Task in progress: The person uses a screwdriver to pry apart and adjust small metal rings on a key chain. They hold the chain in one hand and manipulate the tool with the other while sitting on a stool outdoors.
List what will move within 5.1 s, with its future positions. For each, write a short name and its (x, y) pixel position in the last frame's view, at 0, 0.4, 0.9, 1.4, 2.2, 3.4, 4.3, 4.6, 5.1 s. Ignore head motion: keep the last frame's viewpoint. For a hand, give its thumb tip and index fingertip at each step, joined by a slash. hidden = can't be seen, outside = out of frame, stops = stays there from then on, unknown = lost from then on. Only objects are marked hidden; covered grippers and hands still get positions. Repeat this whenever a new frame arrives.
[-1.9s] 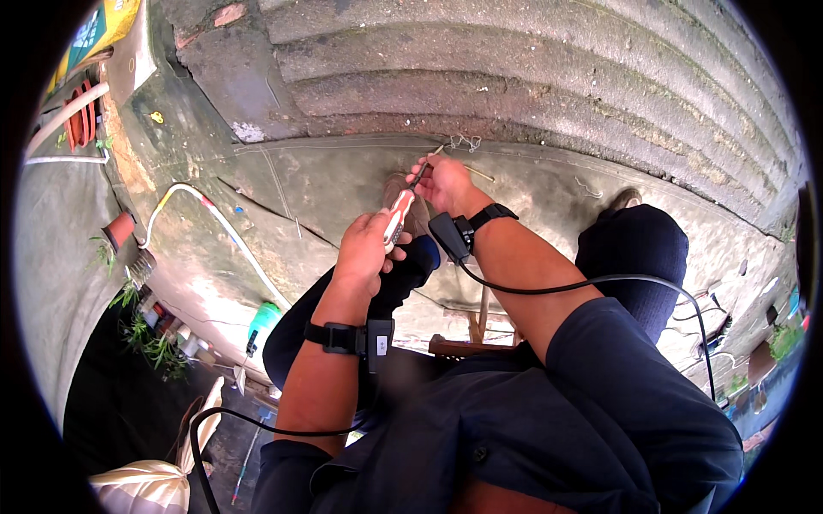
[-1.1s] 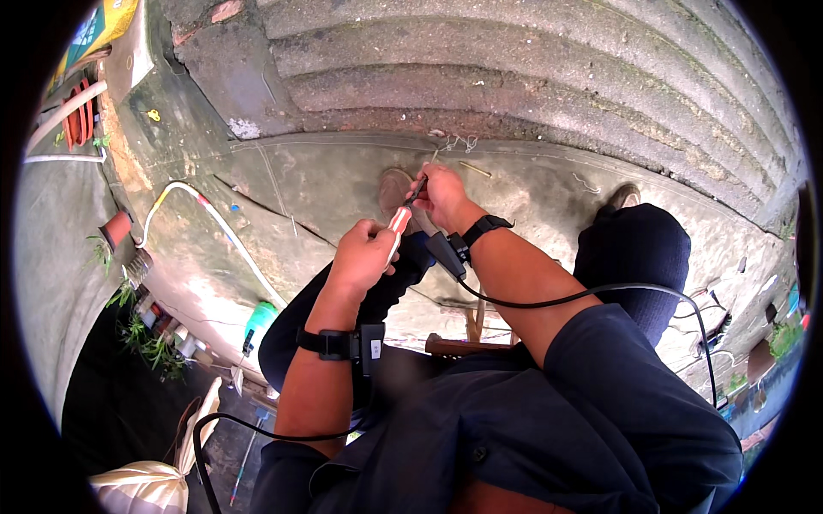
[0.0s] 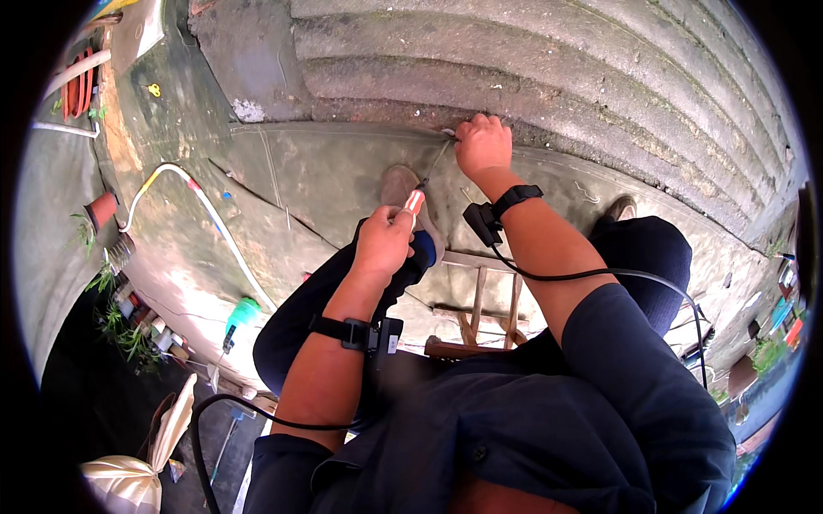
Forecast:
red and white flag-pattern screwdriver: (413, 204) (417, 211) (423, 206) (427, 200) (421, 188) (414, 176) (415, 178) (418, 183) (426, 168)
long thin metal screw: (441, 153) (437, 163) (444, 151) (446, 147) (447, 146) (448, 145) (445, 143) (446, 145) (462, 157)
left hand: (408, 212)/(407, 219) (413, 220)/(411, 226) (420, 212)/(422, 223) (421, 201)/(429, 218) (427, 195)/(406, 189) (417, 192)/(398, 172) (417, 199)/(397, 177) (416, 200)/(411, 172) (433, 176)/(409, 162)
right hand: (464, 143)/(465, 134) (458, 155)/(460, 146) (460, 142)/(463, 134) (446, 148)/(439, 158) (446, 144)/(437, 147) (443, 141)/(430, 148) (440, 144)/(424, 151) (459, 143)/(443, 158) unknown

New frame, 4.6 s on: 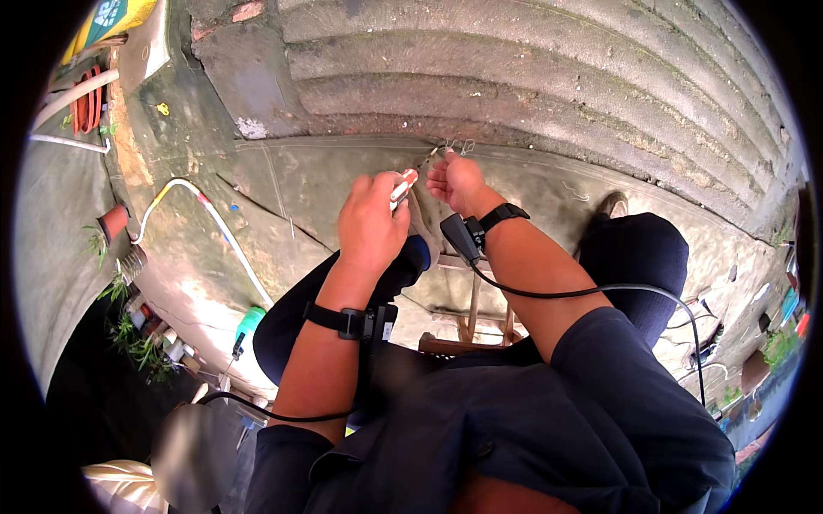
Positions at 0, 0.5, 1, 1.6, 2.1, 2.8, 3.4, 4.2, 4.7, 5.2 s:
red and white flag-pattern screwdriver: (403, 188) (412, 171) (418, 171) (414, 178) (422, 170) (399, 174) (330, 159) (357, 154) (358, 180) (358, 180)
long thin metal screw: (433, 153) (448, 163) (448, 163) (448, 163) (448, 163) (448, 163) (448, 163) (448, 163) (433, 180) (435, 179)
left hand: (401, 204)/(395, 178) (418, 182)/(396, 169) (428, 175)/(402, 160) (427, 188)/(407, 171) (414, 189)/(420, 174) (402, 188)/(383, 170) (317, 170)/(313, 153) (369, 185)/(372, 176) (429, 194)/(421, 195) (433, 188)/(441, 188)
right hand: (447, 150)/(433, 165) (730, 47)/(662, 26) (759, 196)/(684, 166) unknown

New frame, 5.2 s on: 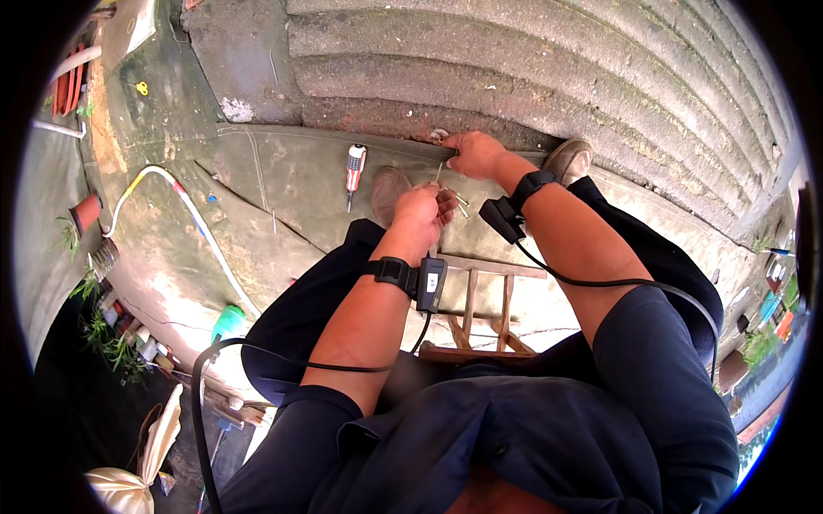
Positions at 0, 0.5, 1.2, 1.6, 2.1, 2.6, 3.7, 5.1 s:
long thin metal screw: (438, 173) (439, 175) (437, 175) (438, 169) (436, 166) (438, 166) (442, 163) (442, 148)
left hand: (434, 183)/(441, 184) (440, 185)/(446, 183) (436, 182)/(441, 178) (438, 179)/(444, 179) (432, 173)/(426, 175) (435, 170)/(430, 176) (443, 170)/(448, 176) (440, 156)/(446, 156)
right hand: (452, 164)/(443, 149) (456, 164)/(448, 150) (459, 176)/(446, 166) (452, 164)/(451, 149) (448, 162)/(448, 147) (448, 161)/(451, 146) (449, 160)/(456, 146) (455, 148)/(453, 137)

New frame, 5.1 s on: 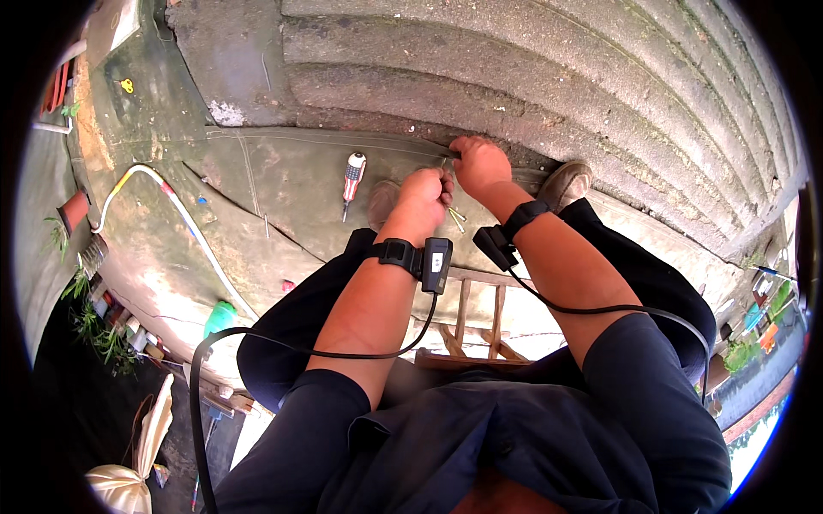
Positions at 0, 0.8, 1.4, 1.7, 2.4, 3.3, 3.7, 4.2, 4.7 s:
left hand: (440, 170)/(447, 171) (438, 178)/(444, 180) (439, 171)/(446, 173) (440, 169)/(446, 171) (449, 178)/(454, 180) (437, 180)/(440, 184) (436, 184)/(433, 186) (434, 182)/(430, 185) (436, 183)/(436, 190)
right hand: (455, 162)/(454, 149) (458, 186)/(448, 164) (458, 158)/(459, 149) (459, 153)/(462, 146) (455, 158)/(457, 150) stops

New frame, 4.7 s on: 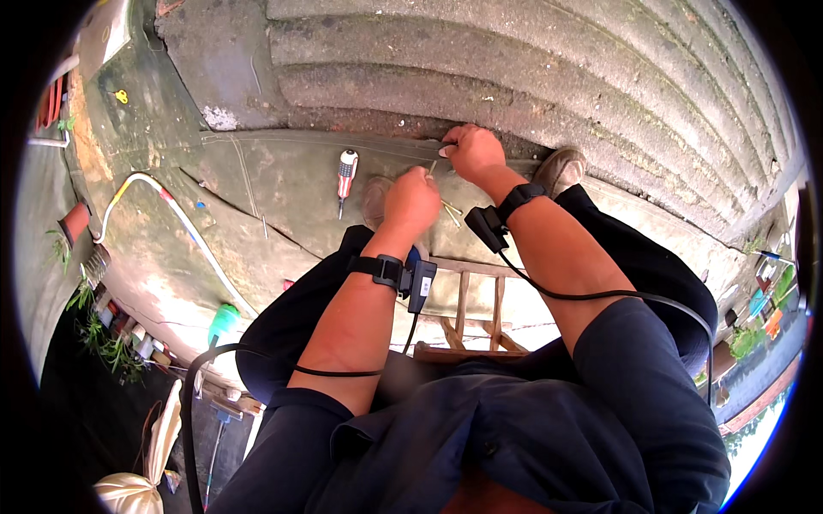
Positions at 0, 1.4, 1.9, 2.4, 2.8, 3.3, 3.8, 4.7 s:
left hand: (430, 175)/(430, 183) (438, 185)/(443, 188) (433, 174)/(441, 177) (434, 171)/(439, 176) (437, 160)/(441, 164) (438, 161)/(443, 166) (439, 171)/(443, 172) (439, 180)/(443, 183)
right hand: (444, 152)/(448, 142) (437, 171)/(437, 157) (441, 156)/(443, 144) (442, 153)/(442, 141) (458, 149)/(459, 145) (451, 163)/(448, 152) (454, 162)/(451, 148) (442, 162)/(445, 152)

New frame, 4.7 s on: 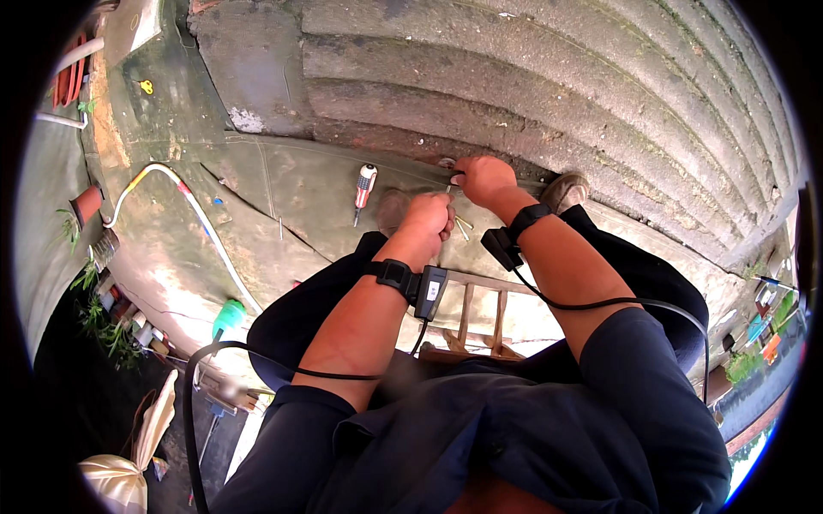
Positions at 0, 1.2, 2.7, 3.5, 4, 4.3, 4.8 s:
red and white flag-pattern screwdriver: (364, 189) (364, 189) (364, 189) (373, 185) (351, 226) (336, 234) (435, 231)
left hand: (451, 197)/(455, 200) (451, 187)/(457, 190) (443, 173)/(451, 181) (378, 178)/(367, 175) (350, 234)/(346, 221) (342, 248)/(341, 236) (445, 245)/(442, 238)
right hand: (455, 180)/(459, 170) (466, 187)/(455, 176) (450, 178)/(443, 191) (451, 185)/(446, 192) (453, 182)/(447, 193) (458, 183)/(453, 192) (453, 181)/(445, 190)

